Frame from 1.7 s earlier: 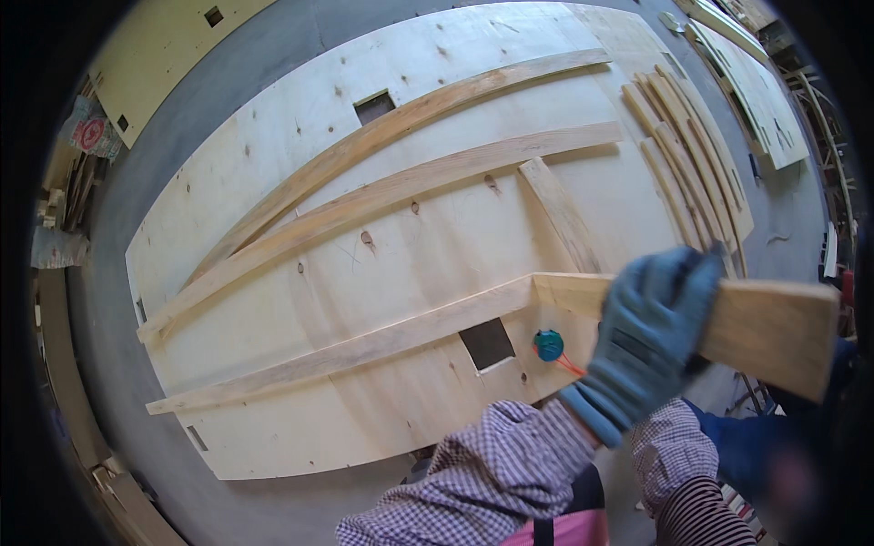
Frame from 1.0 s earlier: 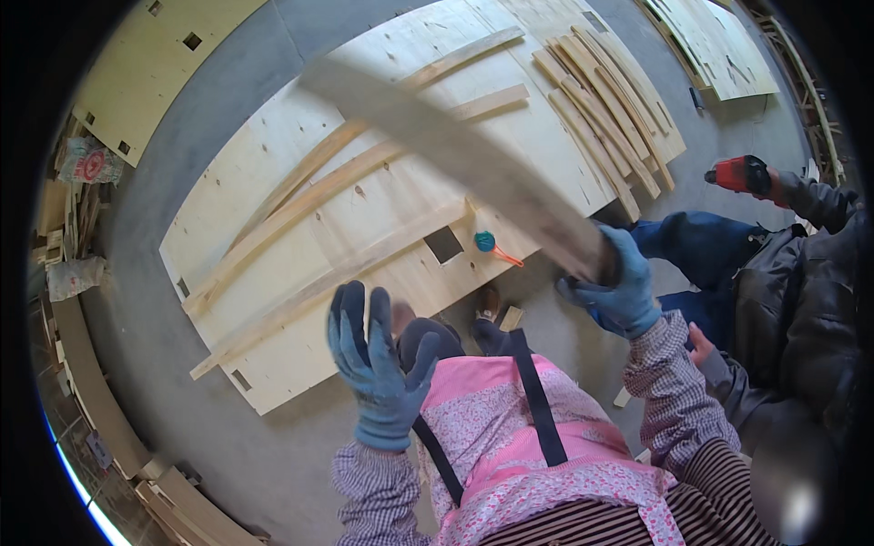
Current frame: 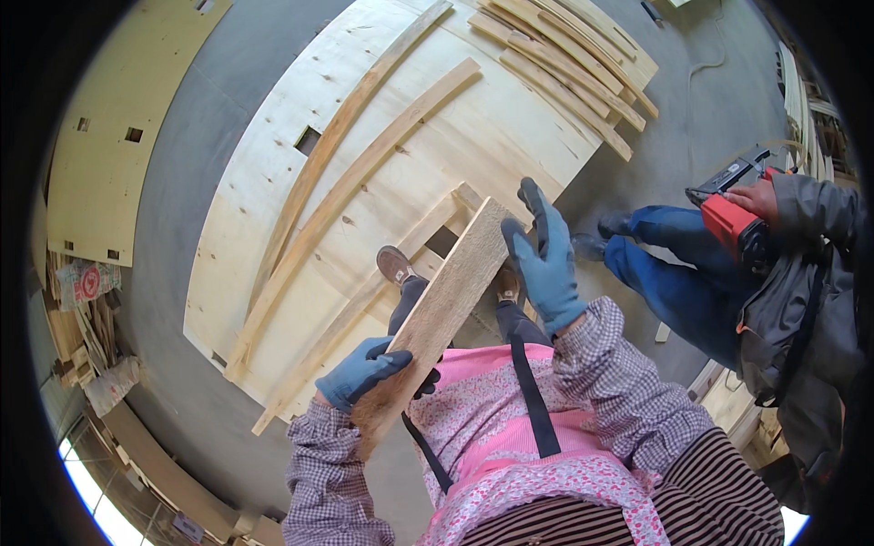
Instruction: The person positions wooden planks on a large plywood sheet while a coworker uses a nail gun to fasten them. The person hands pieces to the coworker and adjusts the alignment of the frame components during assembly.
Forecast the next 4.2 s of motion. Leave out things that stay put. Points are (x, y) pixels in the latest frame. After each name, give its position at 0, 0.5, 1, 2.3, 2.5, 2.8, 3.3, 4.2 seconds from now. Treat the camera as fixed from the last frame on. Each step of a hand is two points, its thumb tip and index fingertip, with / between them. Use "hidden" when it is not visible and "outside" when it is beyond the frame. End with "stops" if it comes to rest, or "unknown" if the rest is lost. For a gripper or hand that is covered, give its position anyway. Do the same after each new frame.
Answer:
short wooden plank: (437, 314) (415, 279) (391, 397) (330, 508) (311, 514) (281, 512) (261, 509) (285, 468)
long curved plank with short end piece (L-shaped frame): (362, 300) (362, 300) (362, 300) (362, 300) (362, 300) (362, 300) (362, 300) (320, 363)
left hand: (408, 353)/(426, 352) (378, 315)/(394, 320) (430, 390)/(425, 372) (340, 508)/(330, 504) (321, 521)/(308, 519) (292, 531)/(288, 522) (243, 506)/(247, 496) (269, 423)/(263, 415)
right hand: (504, 231)/(526, 188) (497, 200)/(492, 187) (508, 367)/(467, 319) (387, 534)/(364, 512) outside/(354, 521) (316, 545)/(322, 535) (280, 541)/(285, 527) (285, 491)/(293, 482)

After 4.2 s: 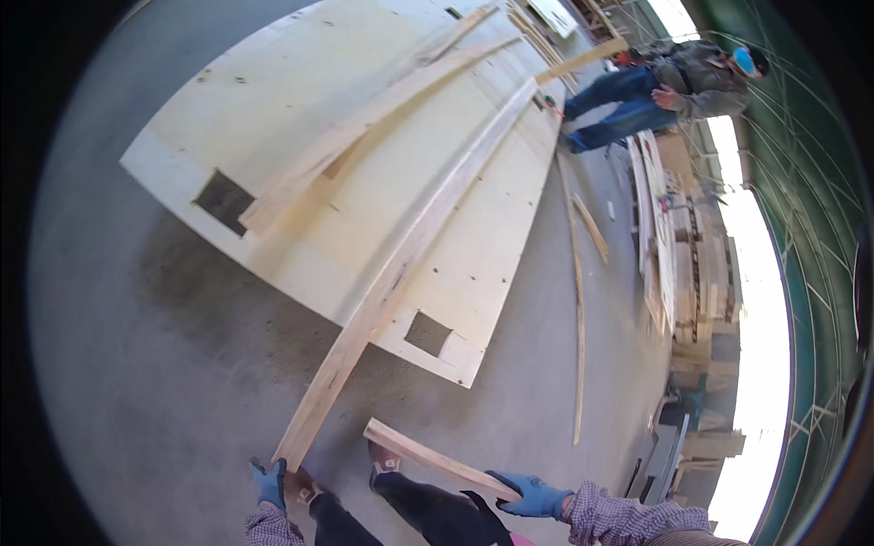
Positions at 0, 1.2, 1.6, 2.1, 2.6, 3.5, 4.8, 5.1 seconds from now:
short wooden plank: (451, 467) (656, 483) (674, 507) (748, 444) (759, 443) (748, 542) (750, 398) (742, 375)
long curved plank with short end piece (L-shaped frame): (417, 239) (709, 239) hidden (849, 286) (815, 261) (820, 193) (764, 230) (712, 200)
left hand: (278, 460)/(254, 455) outside unknown
right hand: (502, 505)/(494, 475) (724, 436)/(684, 438) (733, 452)/(694, 453) (778, 347)/(770, 335) (782, 371)/(767, 373) (779, 508)/(771, 499) (765, 434)/(732, 416) (770, 436)/(722, 399)

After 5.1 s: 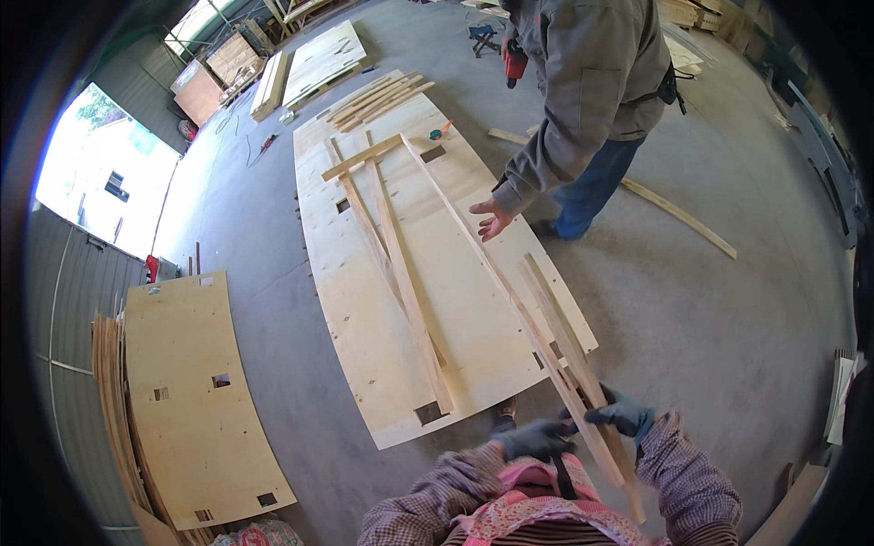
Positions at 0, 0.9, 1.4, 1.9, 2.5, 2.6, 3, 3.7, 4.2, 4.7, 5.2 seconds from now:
short wooden plank: (582, 371) (558, 414) (702, 390) (723, 198) (591, 74) (578, 63) (528, 36) (444, 12) (423, 21) (422, 19) (421, 11)
long curved plank with short end piece (L-shaped frame): (503, 284) (456, 228) (485, 200) (623, 204) (576, 132) (568, 118) (521, 62) (463, 38) (461, 38) (450, 37) (432, 14)
left hand: (564, 438)/(569, 435) (501, 277)/(499, 275) (427, 132)/(441, 133) (487, 212)/(480, 212) (514, 256)/(501, 253) (518, 231)/(506, 230) (492, 118)/(481, 127) (477, 65)/(472, 70) (472, 51)/(466, 54) (489, 68)/(480, 72) (396, 15)/(387, 21)
right hand: (585, 420)/(573, 393) (573, 455)/(582, 416) (709, 405)/(718, 377) (734, 205)/(731, 184) (605, 78)/(589, 62) (593, 66)/(576, 52) (540, 37)/(523, 27) (449, 9)/(436, 7) (423, 8)/(414, 6) stops

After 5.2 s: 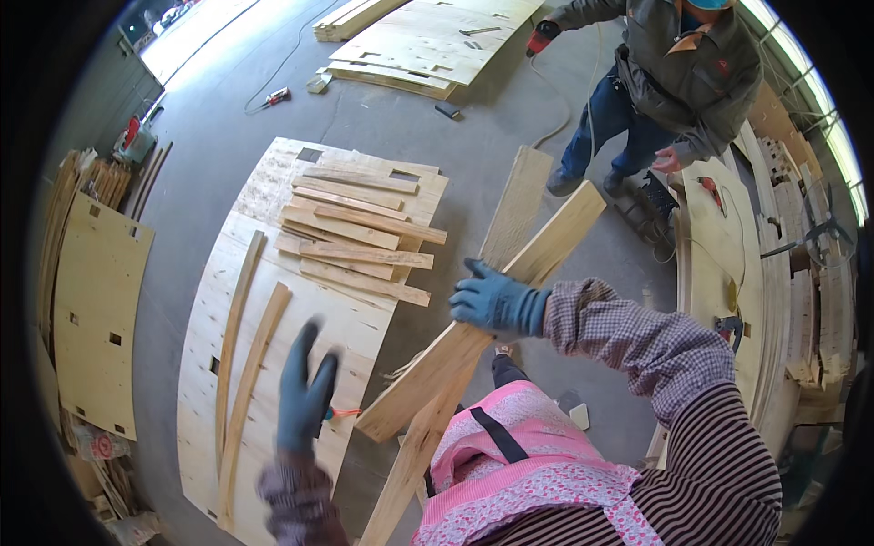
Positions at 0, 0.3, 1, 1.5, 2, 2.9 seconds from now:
short wooden plank: (481, 314) (520, 279) (617, 228) (590, 208) (584, 200) (548, 203)
long curved plank with short end piece (L-shaped frame): (434, 416) (468, 362) (500, 257) (541, 247) (531, 302) (550, 167)
left hand: (334, 358)/(317, 331) (516, 179)/(509, 191) (519, 192)/(516, 203) (553, 217)/(543, 223) (597, 191)/(585, 201) (556, 170)/(545, 164)
right hand: (485, 327)/(460, 315) (448, 339)/(455, 336) (609, 247)/(614, 242) (577, 202)/(573, 192) (576, 189)/(571, 188) (537, 191)/(529, 192)

